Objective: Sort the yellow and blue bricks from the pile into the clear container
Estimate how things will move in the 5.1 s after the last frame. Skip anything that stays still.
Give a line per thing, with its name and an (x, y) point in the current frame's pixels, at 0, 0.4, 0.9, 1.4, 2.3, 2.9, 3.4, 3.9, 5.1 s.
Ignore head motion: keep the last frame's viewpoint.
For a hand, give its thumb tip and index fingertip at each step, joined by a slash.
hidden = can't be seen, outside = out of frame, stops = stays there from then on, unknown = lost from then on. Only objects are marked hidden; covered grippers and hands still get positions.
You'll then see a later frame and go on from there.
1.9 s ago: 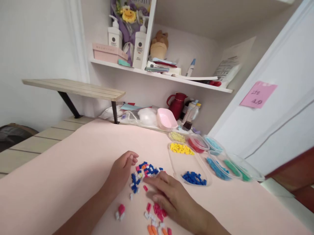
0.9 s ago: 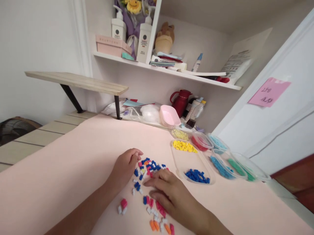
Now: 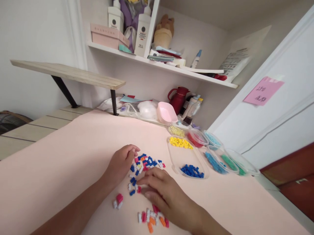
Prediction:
small blue brick: hidden hidden (136, 186) (136, 186) (138, 191) (189, 164) hidden hidden hidden
left hand: (135, 150)/(140, 153) (135, 151)/(140, 153) (135, 150)/(139, 152) (135, 148)/(137, 151) (135, 150)/(139, 152) (135, 148)/(136, 150) (134, 145)/(135, 146) (126, 182)/(124, 170) (135, 177)/(130, 175)
right hand: (147, 195)/(138, 193) (146, 201)/(133, 200) (152, 194)/(141, 195) (204, 145)/(201, 161) (139, 192)/(136, 191) (198, 164)/(191, 166) (156, 183)/(146, 184) (155, 184)/(148, 187) (162, 193)/(152, 192)

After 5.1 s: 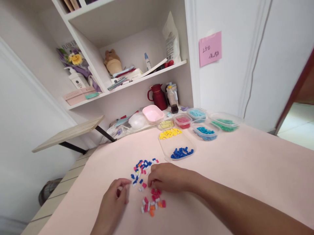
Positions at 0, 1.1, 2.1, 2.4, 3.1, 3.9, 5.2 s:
small blue brick: (154, 159) (154, 159) (154, 159) (154, 159) (154, 159) (168, 147) hidden
small blue brick: hidden hidden hidden (148, 167) (154, 180) stops
left hand: (130, 184)/(131, 185) (126, 166)/(127, 174) (128, 166)/(136, 168) (130, 166)/(137, 168) stops
right hand: (154, 186)/(149, 189) (159, 154)/(154, 155) (154, 167)/(152, 171) (153, 168)/(149, 169) (157, 158)/(152, 157) (170, 145)/(168, 147) (156, 178)/(150, 180)

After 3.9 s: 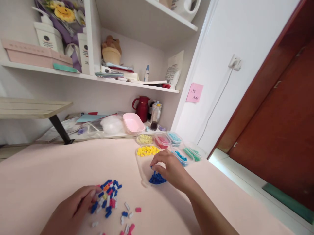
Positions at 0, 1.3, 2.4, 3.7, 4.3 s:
left hand: (96, 191)/(100, 191) (95, 192)/(102, 194) (93, 192)/(102, 193) (95, 193)/(103, 198) (96, 194)/(104, 198)
right hand: (155, 167)/(152, 169) (129, 212)/(121, 216) (128, 209)/(119, 214) (128, 205)/(116, 211) (122, 219)/(103, 223)

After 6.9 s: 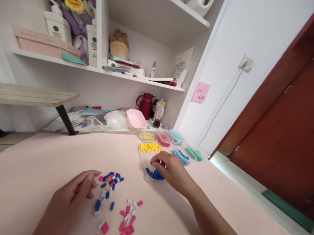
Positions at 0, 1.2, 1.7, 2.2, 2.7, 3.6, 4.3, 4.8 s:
small blue brick: (112, 206) (117, 202) hidden hidden hidden hidden hidden hidden
small blue brick: hidden hidden hidden hidden (102, 203) (102, 203) (117, 205) (122, 200)
left hand: (94, 175)/(97, 176) (95, 177)/(100, 181) (93, 176)/(98, 178) (88, 175)/(94, 176) (97, 184)/(102, 191) (104, 186)/(112, 187) (98, 179)/(104, 180) (97, 179)/(102, 180)
right hand: (154, 164)/(151, 167) (121, 198)/(113, 203) (158, 163)/(153, 168) (135, 187)/(121, 184) (127, 200)/(110, 203) (123, 199)/(110, 195) (127, 201)/(120, 204) (142, 175)/(138, 178)

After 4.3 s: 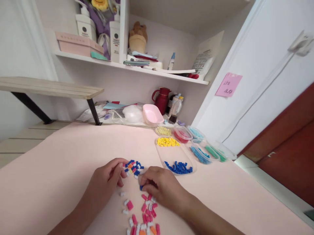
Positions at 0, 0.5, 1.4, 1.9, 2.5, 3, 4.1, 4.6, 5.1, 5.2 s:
small blue brick: (141, 187) (145, 184) (170, 155) hidden hidden hidden hidden hidden hidden hidden
small blue brick: hidden hidden hidden hidden (136, 174) (136, 174) (146, 178) hidden hidden hidden
right hand: (148, 186)/(142, 187) (162, 165)/(158, 167) (175, 157)/(168, 157) (159, 171)/(146, 168) (151, 177)/(140, 176) (147, 178)/(134, 174) (148, 179)/(143, 179) (178, 153)/(174, 156) (150, 175)/(139, 171) (147, 177)/(136, 173)

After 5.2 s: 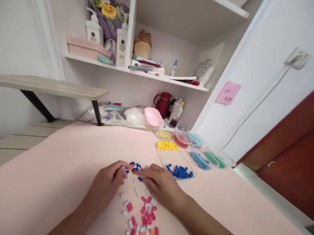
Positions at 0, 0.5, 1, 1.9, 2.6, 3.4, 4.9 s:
small blue brick: (140, 178) (150, 175) hidden hidden hidden hidden hidden
small blue brick: hidden (143, 169) (143, 169) (144, 176) (177, 161) hidden hidden
left hand: (124, 167)/(129, 171) (124, 167)/(128, 170) (125, 165)/(126, 168) (121, 167)/(127, 169) (122, 163)/(124, 165) (115, 169)/(125, 164) (118, 176)/(133, 176)
right hand: (147, 180)/(136, 175) (155, 176)/(147, 174) (177, 162)/(167, 159) (148, 177)/(142, 176) (182, 160)/(176, 162) (147, 181)/(136, 171) (148, 180)/(139, 174)

